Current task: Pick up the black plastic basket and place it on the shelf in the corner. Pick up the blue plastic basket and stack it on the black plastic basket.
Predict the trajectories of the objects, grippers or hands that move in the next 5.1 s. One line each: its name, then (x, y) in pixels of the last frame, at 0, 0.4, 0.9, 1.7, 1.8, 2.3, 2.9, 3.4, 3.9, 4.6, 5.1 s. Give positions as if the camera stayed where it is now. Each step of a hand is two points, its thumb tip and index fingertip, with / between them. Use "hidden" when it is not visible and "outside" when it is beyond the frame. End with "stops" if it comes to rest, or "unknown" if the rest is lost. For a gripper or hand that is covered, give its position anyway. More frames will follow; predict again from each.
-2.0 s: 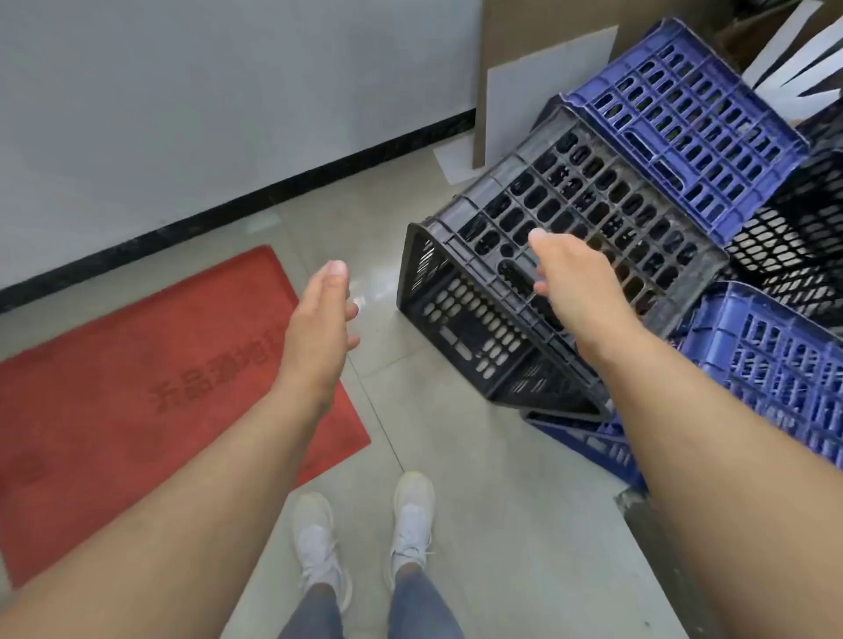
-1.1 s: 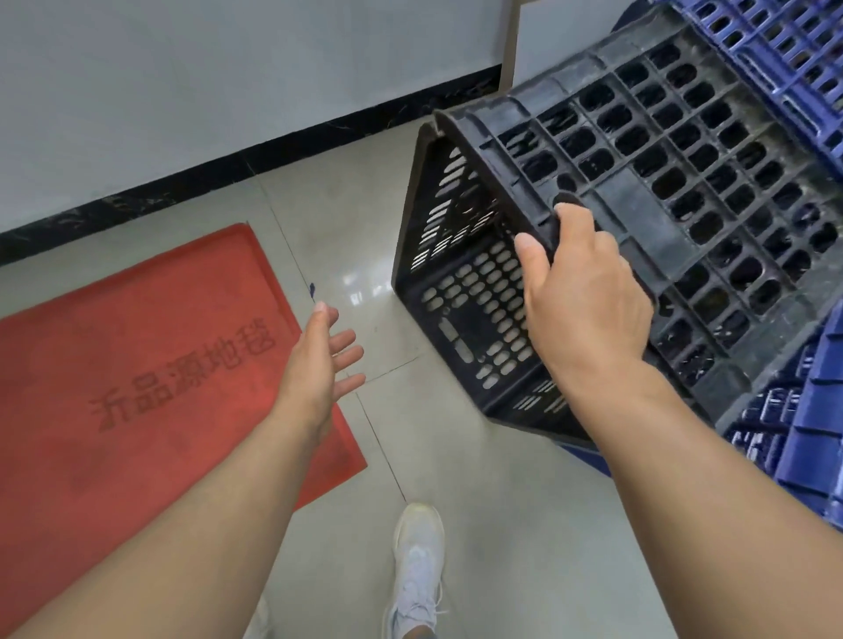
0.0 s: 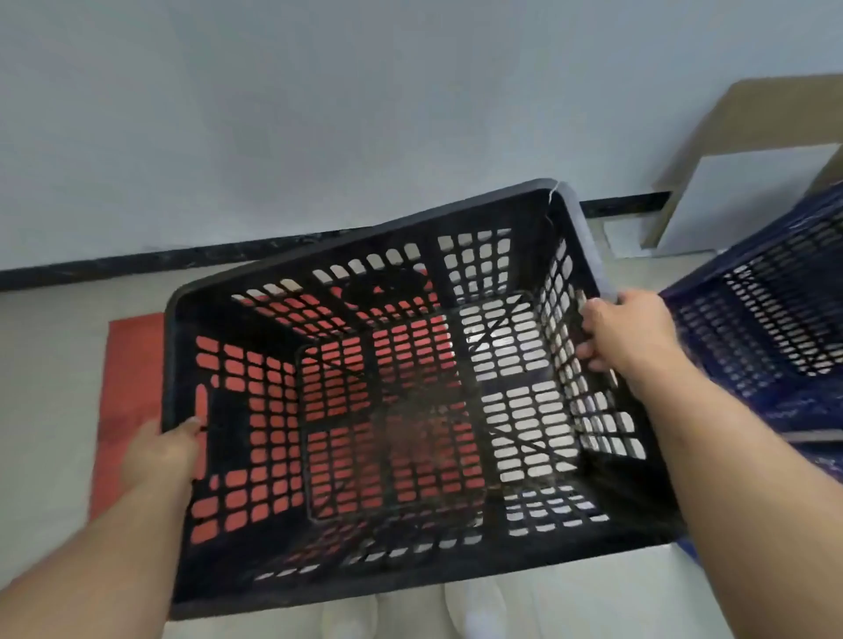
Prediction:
black plastic basket: (419, 408) (267, 443) (1, 562) outside outside outside outside outside stops
left hand: (192, 418)/(179, 428) outside outside outside outside outside outside outside outside outside (127, 583)/(116, 538)
right hand: (577, 299)/(576, 320) (365, 314)/(380, 318) outside outside outside outside outside outside outside (21, 483)/(59, 442) (380, 504)/(376, 529)

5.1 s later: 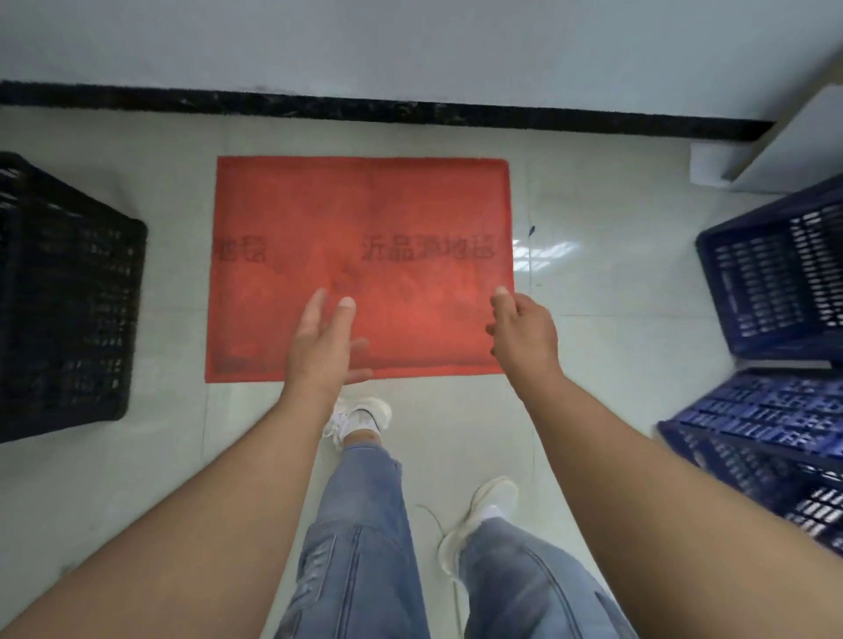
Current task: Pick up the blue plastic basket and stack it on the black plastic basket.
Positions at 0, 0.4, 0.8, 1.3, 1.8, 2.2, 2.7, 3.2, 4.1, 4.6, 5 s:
blue plastic basket: (771, 441) (771, 441) (771, 441) (771, 441) outside outside outside outside (430, 282) (371, 252) (368, 249)
left hand: (346, 298)/(321, 281) (559, 358)/(553, 344) (661, 353)/(615, 319) (778, 387)/(750, 386) outside (806, 429)/(779, 420) (738, 398)/(716, 393) (676, 370)/(666, 371) (277, 282)/(278, 303) (241, 238)/(249, 256) (231, 231)/(250, 248)
right hand: (497, 289)/(482, 312) (711, 385)/(681, 388) (778, 414)/(761, 399) outside outside outside outside outside (556, 212)/(537, 231) (493, 218)/(485, 228) (489, 215)/(473, 235)

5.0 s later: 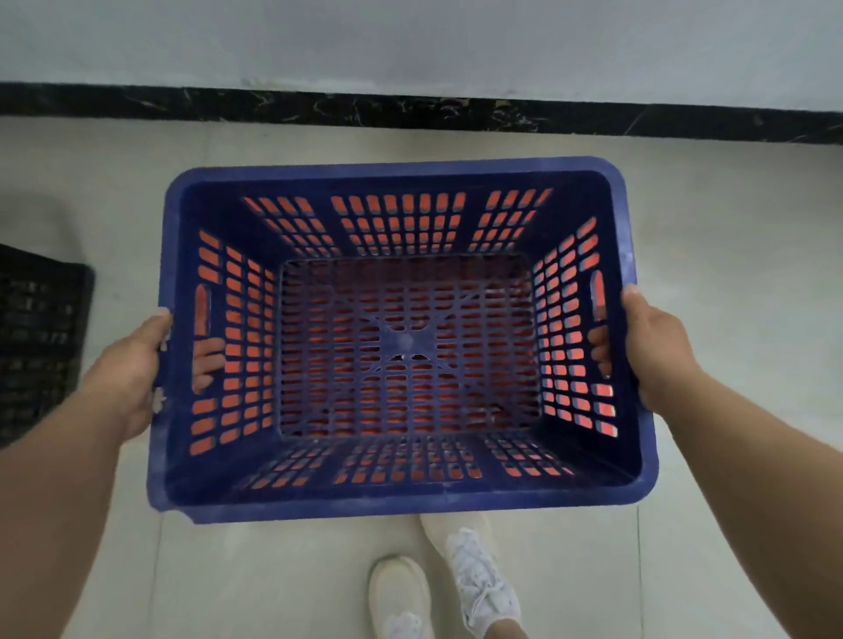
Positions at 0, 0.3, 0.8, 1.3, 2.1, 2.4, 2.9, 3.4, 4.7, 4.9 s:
blue plastic basket: (406, 343) (400, 343) (243, 373) hidden hidden hidden hidden outside outside outside
left hand: (170, 311)/(209, 333) (155, 309)/(198, 341) outside unknown
right hand: (626, 286)/(592, 319) (636, 282)/(602, 313) (640, 161)/(597, 234) unknown

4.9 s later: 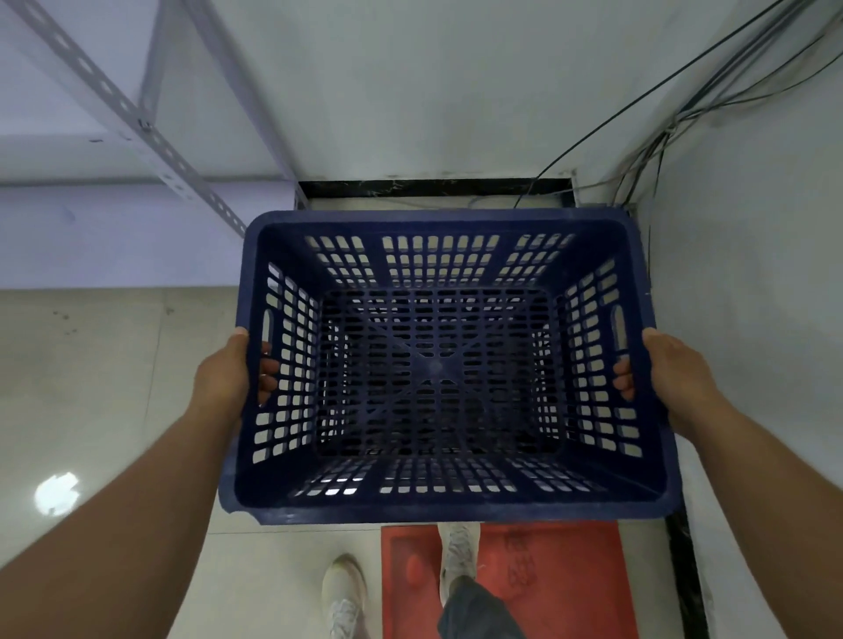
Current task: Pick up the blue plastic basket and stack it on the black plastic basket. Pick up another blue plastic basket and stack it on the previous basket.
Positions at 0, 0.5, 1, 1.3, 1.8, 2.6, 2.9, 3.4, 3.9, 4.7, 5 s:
blue plastic basket: (436, 366) (440, 368) (451, 368) (449, 375) (449, 372) (447, 372) (448, 364) (469, 330) stops
left hand: (244, 327)/(274, 349) (246, 333)/(279, 352) (269, 327)/(295, 347) (277, 335)/(301, 354) (272, 332)/(296, 349) (267, 328)/(293, 352) (265, 342)/(237, 325) (331, 437)/(328, 413) outside/(384, 601) unknown
right hand: (647, 328)/(619, 344) (655, 343)/(629, 354) (677, 337)/(650, 351) (671, 334)/(645, 352) (668, 331)/(644, 346) (672, 325)/(648, 349) (642, 342)/(681, 334) (625, 461)/(625, 470) outside unknown

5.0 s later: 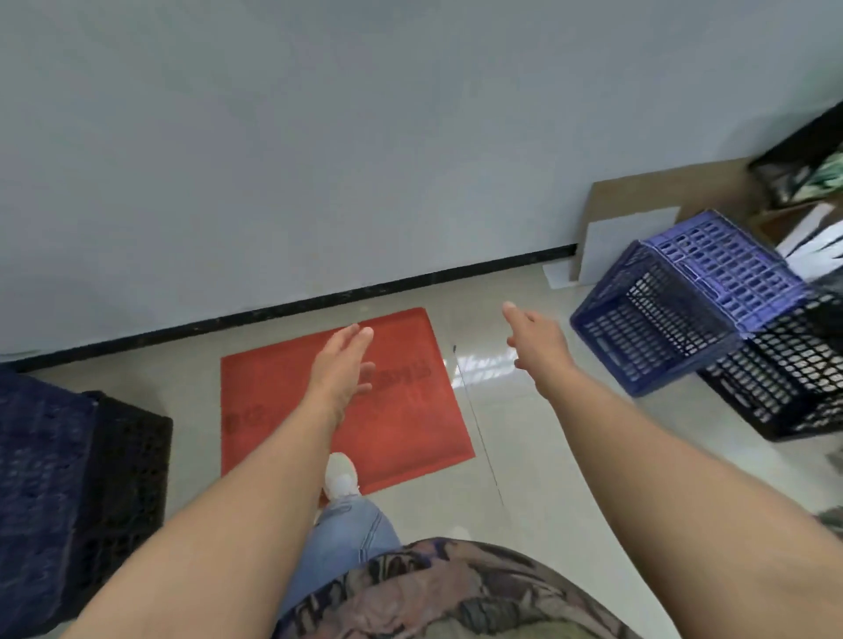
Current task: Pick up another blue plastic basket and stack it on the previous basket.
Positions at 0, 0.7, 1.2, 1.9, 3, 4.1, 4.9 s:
blue plastic basket: (685, 303) (685, 303) (685, 303) (686, 306) (700, 304) (537, 333) (393, 386)
left hand: (366, 328)/(358, 321) (577, 227)/(572, 231) (624, 208)/(610, 211) (605, 255)/(595, 255) (588, 281)/(581, 285) (439, 314)/(430, 318) (297, 355)/(304, 366)
right hand: (505, 303)/(511, 325) (705, 252)/(680, 269) (719, 246)/(710, 247) (683, 256)/(685, 257) (664, 266)/(677, 275) (554, 240)/(557, 260) (453, 301)/(447, 311)

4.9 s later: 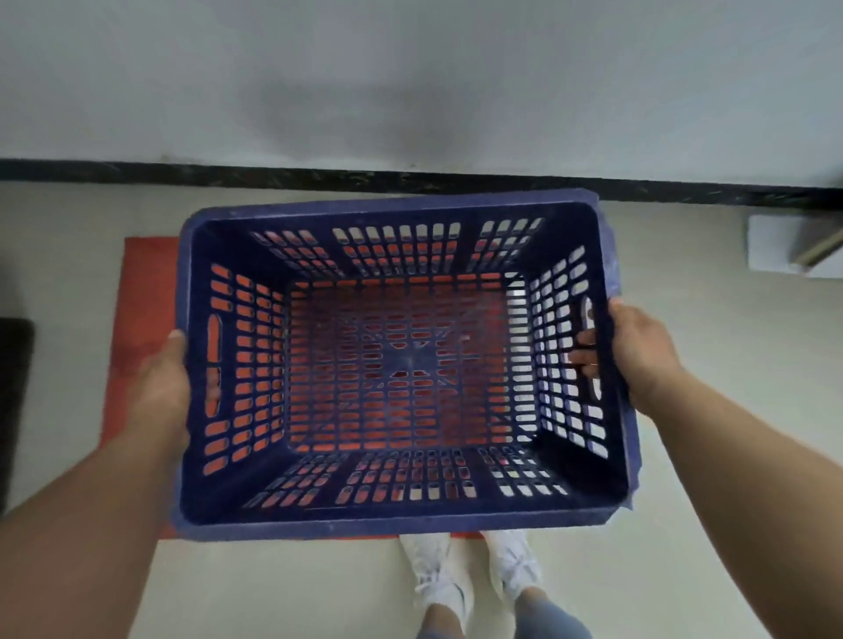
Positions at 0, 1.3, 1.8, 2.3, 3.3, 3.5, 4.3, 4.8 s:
blue plastic basket: (408, 361) (328, 336) (250, 347) hidden hidden hidden hidden hidden
left hand: (188, 337)/(212, 355) (145, 326)/(181, 346) outside/(20, 375) unknown
right hand: (610, 301)/(582, 319) (525, 298)/(501, 324) (542, 243)/(513, 284) unknown

